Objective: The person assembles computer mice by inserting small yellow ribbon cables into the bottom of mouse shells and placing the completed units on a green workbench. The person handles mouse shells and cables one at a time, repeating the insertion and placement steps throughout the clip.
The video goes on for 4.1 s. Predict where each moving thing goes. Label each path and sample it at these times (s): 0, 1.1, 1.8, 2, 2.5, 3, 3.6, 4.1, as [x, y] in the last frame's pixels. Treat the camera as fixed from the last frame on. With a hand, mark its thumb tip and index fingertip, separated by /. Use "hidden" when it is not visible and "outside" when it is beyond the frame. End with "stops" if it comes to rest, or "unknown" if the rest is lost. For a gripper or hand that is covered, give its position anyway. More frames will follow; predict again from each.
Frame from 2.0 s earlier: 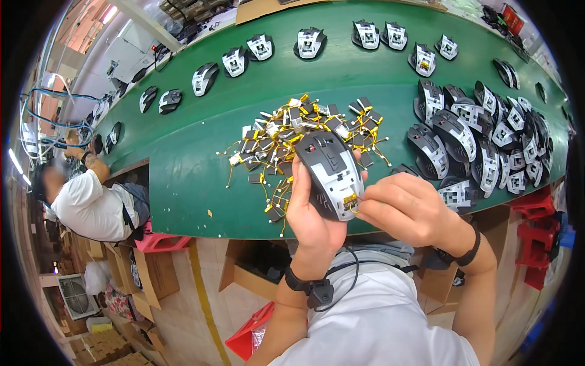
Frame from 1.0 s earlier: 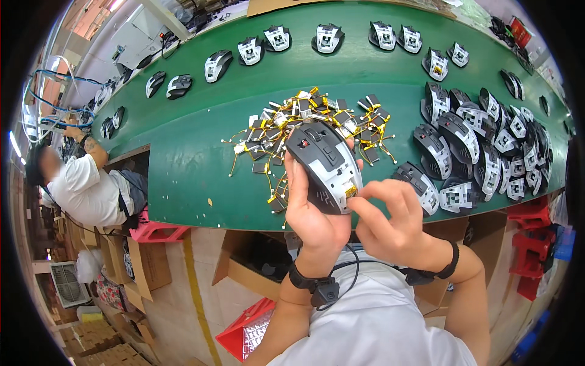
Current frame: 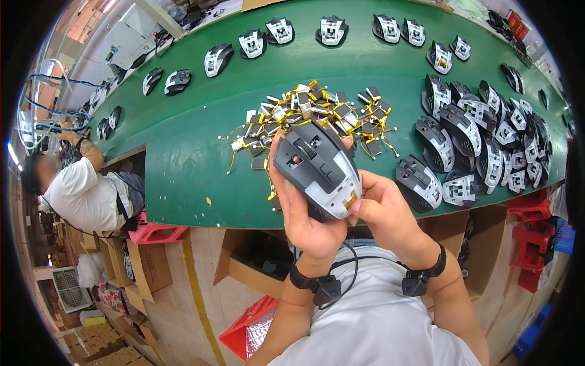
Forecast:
black and silver mouse shell: [318, 171] [397, 139] [505, 86] [535, 73] stops
black and silver mouse shell: [461, 48] [461, 48] [461, 48] [461, 48] [464, 50] [471, 65] [507, 112] [500, 137]
left hand: [277, 182]/[287, 132] [349, 161]/[338, 109] [457, 60]/[449, 54] [460, 44]/[447, 36] [462, 50]/[457, 39] [479, 76]/[460, 48] [498, 122]/[508, 98] [487, 137]/[506, 132]
right hand: [348, 204]/[342, 195] [376, 192]/[383, 120] [491, 70]/[497, 66] [510, 131]/[506, 104] [493, 236]/[494, 227] [473, 225]/[473, 215] [478, 206]/[477, 198] [481, 201]/[481, 193]

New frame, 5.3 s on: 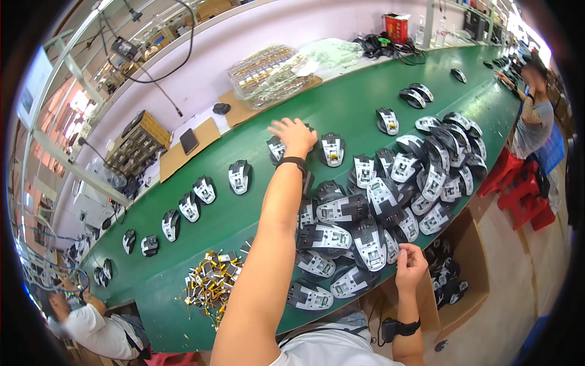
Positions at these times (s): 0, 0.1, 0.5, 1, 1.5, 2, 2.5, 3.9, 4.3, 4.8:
black and silver mouse shell: [305, 137] [305, 137] [303, 146] [298, 140] [291, 133] [287, 133] [289, 140] [279, 248] stops
black and silver mouse shell: [276, 150] [276, 150] [276, 150] [276, 150] [276, 150] [276, 150] [276, 150] [254, 207] [296, 219] [306, 225]
left hand: [314, 133]/[293, 121] [316, 135]/[293, 124] [313, 153]/[289, 133] [313, 147]/[288, 138] [307, 141]/[280, 134] [300, 145]/[273, 132] [305, 156]/[275, 136] [264, 218]/[257, 223] [292, 228]/[301, 197] [282, 192]/[287, 166]

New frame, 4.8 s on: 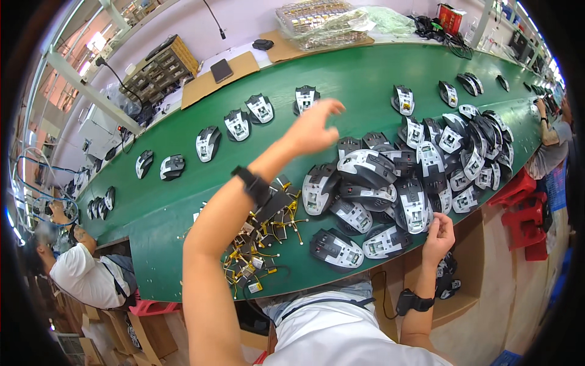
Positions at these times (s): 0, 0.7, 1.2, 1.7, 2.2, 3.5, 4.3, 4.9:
black and silver mouse shell: [367, 168] [367, 168] [367, 168] [367, 168] [367, 168] [367, 168] [356, 144] [382, 208]
black and silver mouse shell: [306, 99] [274, 81] [277, 90] [356, 89] [439, 169] [407, 170] stops
black and silver mouse shell: [260, 108] [260, 108] [307, 107] [348, 110] hidden [453, 218] [374, 230] [374, 239]
left hand: [330, 132]/[340, 107] [287, 88]/[257, 77] [275, 101]/[267, 85] [348, 109]/[341, 75] [413, 182]/[437, 150] [321, 118]/[317, 91] [349, 172]/[356, 115] [369, 229]/[392, 187]
right hand: [437, 218]/[435, 215] [436, 220]/[436, 216] [433, 221]/[433, 216] [432, 219]/[433, 215] [431, 218]/[432, 215] [433, 224]/[453, 206] [385, 249]/[393, 228] [412, 243]/[415, 232]

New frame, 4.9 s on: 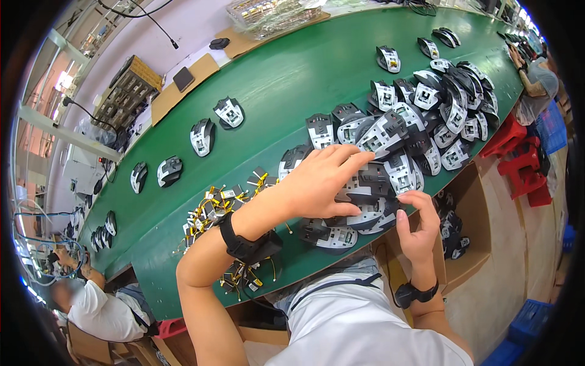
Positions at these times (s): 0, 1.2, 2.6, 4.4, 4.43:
black and silver mouse shell: [229, 113] [344, 124] [313, 109] stops
black and silver mouse shell: [202, 137] [202, 137] [272, 114] [274, 124] [274, 123]
left hand: [354, 206]/[369, 157] [337, 151]/[345, 94] [276, 127]/[257, 98] [275, 141]/[269, 109] [277, 141]/[272, 107]
right hand: [404, 212]/[405, 201] [408, 216]/[412, 203] [419, 221]/[421, 213] [334, 104]/[343, 95] [324, 101]/[340, 91]

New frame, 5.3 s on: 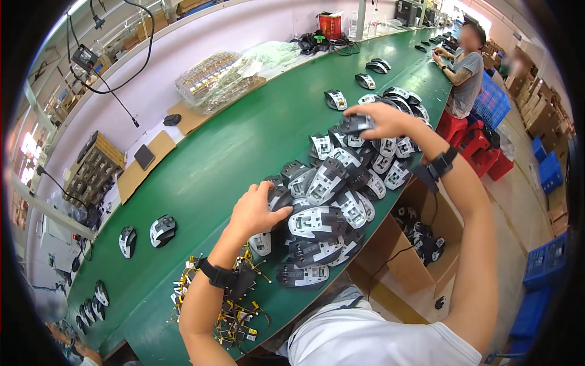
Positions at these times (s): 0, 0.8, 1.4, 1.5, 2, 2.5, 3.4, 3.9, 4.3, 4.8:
black and silver mouse shell: [356, 124] [358, 141] [362, 143] [360, 143] hidden hidden hidden hidden hidden hidden
black and silver mouse shell: [277, 198] [271, 209] [270, 207] [270, 207] [270, 207] [270, 207] hidden hidden hidden hidden
black and silver mouse shell: [163, 231] [163, 231] [163, 231] [163, 231] [172, 224] [156, 212] outside outside [223, 359] [229, 341]
small battery with yellow cable: hidden hidden hidden hidden hidden hidden hidden [244, 318] [234, 327] [249, 308]
left hand: [287, 208]/[268, 186] [263, 190]/[252, 186] [243, 190]/[238, 190] [234, 188]/[226, 185] [189, 218]/[166, 206] [176, 212]/[150, 205] unknown
right hand: [364, 135]/[345, 112] [362, 158]/[355, 126] [365, 156]/[365, 125] [372, 151]/[376, 122] [414, 204]/[410, 206] [348, 263]/[343, 272] [257, 333]/[246, 328] [243, 323]/[239, 319] [242, 316]/[241, 312] [255, 311]/[250, 307]

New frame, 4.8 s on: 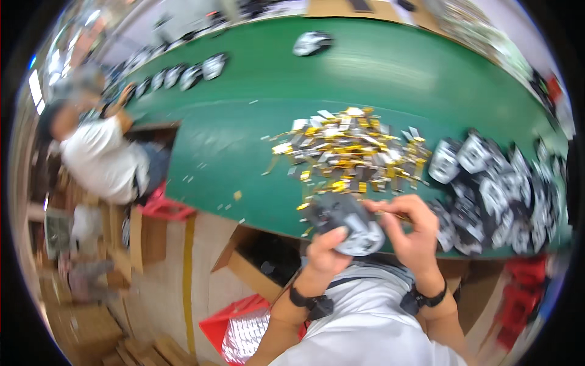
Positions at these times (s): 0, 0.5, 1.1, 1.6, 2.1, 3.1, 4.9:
black and silver mouse shell: [346, 224] [349, 229] [349, 217] [350, 219] [362, 219] [351, 223] [357, 215]
small battery with yellow cable: [384, 210] [396, 221] [383, 250] hidden hidden [406, 248] [379, 240]
left hand: [338, 233]/[356, 196] [343, 240]/[355, 200] [321, 207]/[353, 171] [321, 205]/[362, 179] [340, 199]/[369, 181] [347, 248]/[354, 172] [333, 203]/[362, 177]
right hand: [384, 217]/[387, 209] [391, 217]/[394, 210] [385, 247]/[389, 241] [392, 255]/[394, 243] [396, 259]/[400, 251] [389, 256]/[391, 232] [376, 256]/[380, 239]

